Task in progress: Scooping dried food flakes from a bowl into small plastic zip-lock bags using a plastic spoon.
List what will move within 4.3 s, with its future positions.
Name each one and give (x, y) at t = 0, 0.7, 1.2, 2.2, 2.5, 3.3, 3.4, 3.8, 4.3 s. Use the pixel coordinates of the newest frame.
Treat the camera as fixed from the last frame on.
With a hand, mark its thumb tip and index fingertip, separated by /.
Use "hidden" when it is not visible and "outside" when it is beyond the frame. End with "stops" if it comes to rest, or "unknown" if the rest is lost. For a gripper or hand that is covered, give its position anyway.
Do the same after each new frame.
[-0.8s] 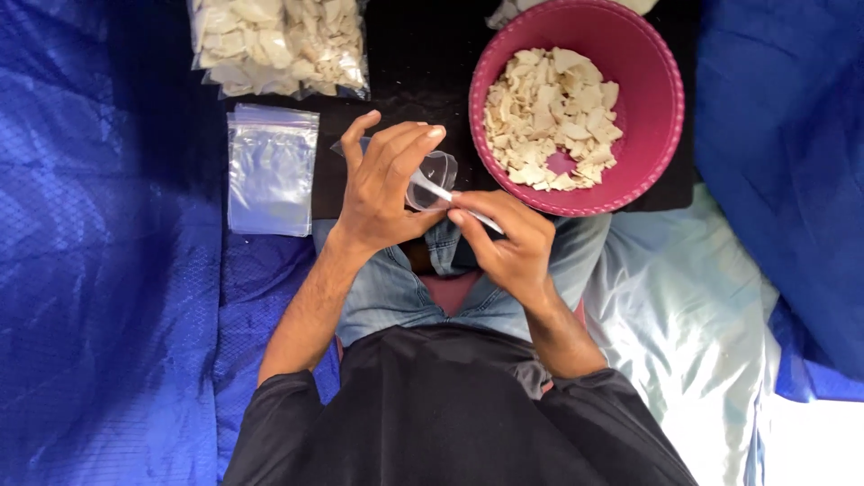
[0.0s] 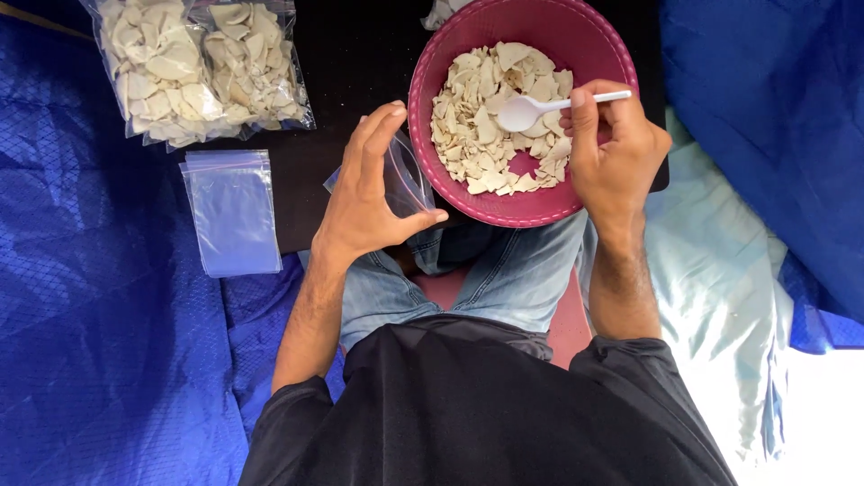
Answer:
white plastic spoon: (556, 105) (528, 143) (543, 155) (541, 109) (521, 103) (500, 96) (500, 96) (513, 99) (522, 100)
small clear zip-lock bag: (397, 178) (398, 175) (400, 176) (392, 162) (399, 158) (403, 155) (403, 154) (407, 149) (402, 145)
left hand: (445, 215)/(400, 116) (436, 218)/(389, 119) (438, 220)/(394, 122) (435, 200)/(379, 103) (445, 195)/(397, 106) (445, 202)/(397, 95) (446, 202)/(397, 93) (449, 199)/(403, 89) (445, 197)/(394, 81)
right hand: (578, 93)/(583, 92) (542, 135)/(543, 127) (564, 136)/(563, 136) (561, 98)/(562, 95) (538, 94)/(541, 91) (516, 89)/(521, 85) (514, 90)/(520, 82) (543, 81)/(546, 80) (562, 80)/(561, 79)

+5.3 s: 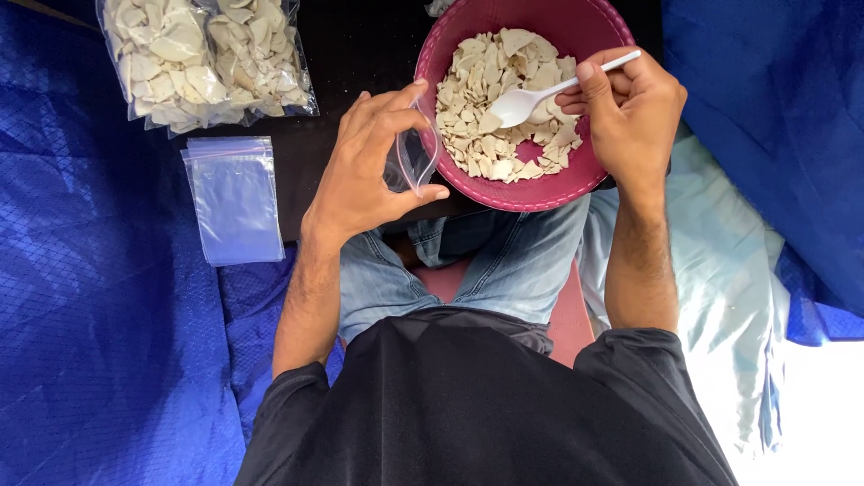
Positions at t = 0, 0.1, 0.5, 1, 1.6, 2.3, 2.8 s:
white plastic spoon: (556, 88) (553, 88) (537, 98) (560, 99) (545, 116) (574, 67) (540, 129)
small clear zip-lock bag: (410, 149) (410, 149) (409, 146) (415, 149) (411, 142) (394, 137) (396, 137)
left hand: (410, 181)/(373, 110) (408, 181)/(372, 110) (459, 189)/(417, 93) (460, 200)/(418, 105) (457, 184)/(411, 168) (454, 203)/(392, 179) (446, 199)/(392, 176)
right hand: (608, 114)/(612, 110) (609, 123)/(614, 118) (592, 73)/(603, 65) (588, 89)/(601, 80) (560, 101)/(564, 98) (581, 70)/(585, 57) (551, 133)/(544, 119)

